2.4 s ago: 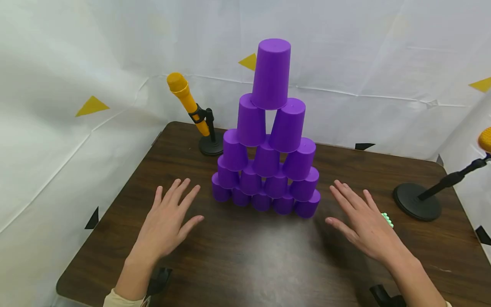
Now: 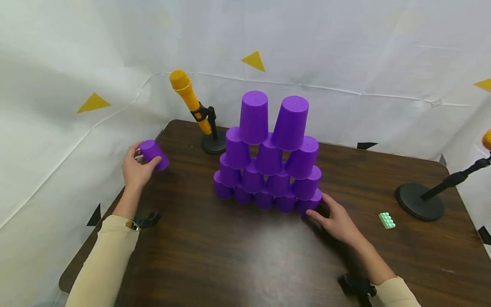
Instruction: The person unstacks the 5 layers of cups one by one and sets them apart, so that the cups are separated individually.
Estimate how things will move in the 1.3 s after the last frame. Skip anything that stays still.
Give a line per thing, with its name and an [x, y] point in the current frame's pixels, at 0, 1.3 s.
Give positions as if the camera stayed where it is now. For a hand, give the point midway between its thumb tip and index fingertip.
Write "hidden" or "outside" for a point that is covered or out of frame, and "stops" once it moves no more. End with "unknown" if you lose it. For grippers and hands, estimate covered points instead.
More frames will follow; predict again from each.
purple plastic cup: [154, 155] [142, 150]
left hand: [159, 148] [191, 105]

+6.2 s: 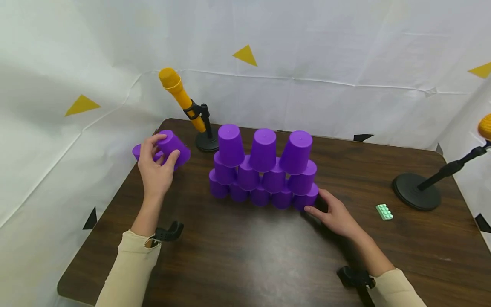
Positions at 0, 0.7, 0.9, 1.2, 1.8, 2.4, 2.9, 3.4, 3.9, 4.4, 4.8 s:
purple plastic cup: [174, 148] [186, 158] stops
purple plastic cup: [231, 145] [231, 145] [231, 145] [231, 145] [231, 145] [230, 143] [185, 149] [134, 171] [136, 172] [135, 172] [129, 171]
left hand: [178, 144] [192, 156] [192, 156] [190, 155] [208, 133] [237, 143] [190, 146] [139, 166] [140, 168] [139, 168] [149, 149]

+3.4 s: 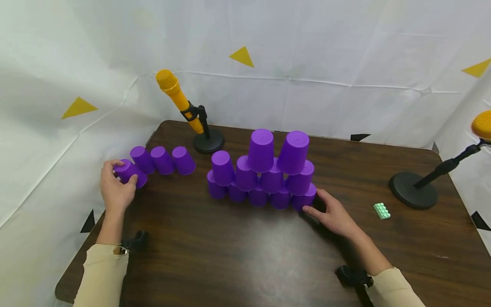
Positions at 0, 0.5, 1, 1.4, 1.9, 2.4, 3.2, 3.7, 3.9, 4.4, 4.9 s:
purple plastic cup: [261, 150] [261, 150] [261, 150] [261, 150] [261, 150] [261, 149] [159, 169] [153, 175] stops
left hand: [136, 168] [138, 170] [136, 170] [147, 151] [257, 147] [267, 147] [166, 166] [159, 172] [159, 172] [158, 172] [157, 160]

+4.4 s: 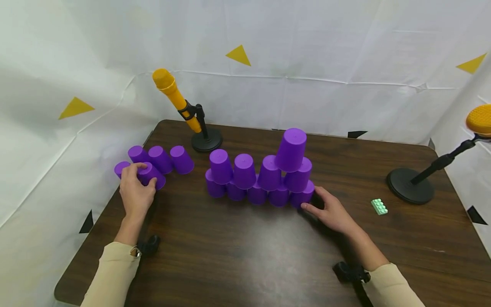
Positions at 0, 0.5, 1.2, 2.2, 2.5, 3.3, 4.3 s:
purple plastic cup: [291, 150] [291, 150] [292, 149] [201, 148] [170, 160] [171, 175] [171, 176]
left hand: [157, 172] [155, 160] [293, 147] [207, 149] [177, 160] [177, 173] [222, 161]

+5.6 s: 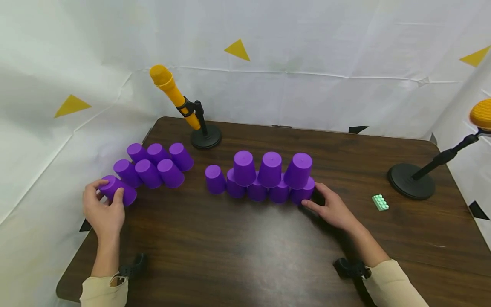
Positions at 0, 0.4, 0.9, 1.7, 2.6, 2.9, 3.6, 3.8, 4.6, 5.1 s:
purple plastic cup: [244, 169] [244, 169] [244, 169] [245, 168] [214, 173] [160, 183] [142, 192] stops
left hand: [122, 183] [123, 184] [120, 184] [244, 170] [217, 172] [164, 179] [146, 188] [145, 188] [212, 171] [275, 168]

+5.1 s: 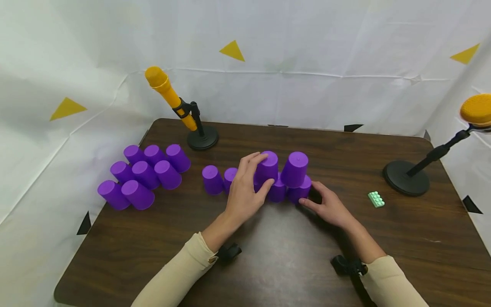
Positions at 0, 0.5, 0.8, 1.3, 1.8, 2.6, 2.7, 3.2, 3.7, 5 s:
purple plastic cup: [267, 168] [264, 171] [233, 182] [164, 189] [163, 190] [158, 190] stops
purple plastic cup: [295, 170] [295, 170] [295, 170] [295, 170] [295, 170] [295, 170] [295, 170] [295, 169] [294, 169] [106, 216]
left hand: [271, 167] [268, 169] [238, 182] [172, 187] [169, 188] [179, 176] [200, 175] [293, 166] [297, 167] [109, 209]

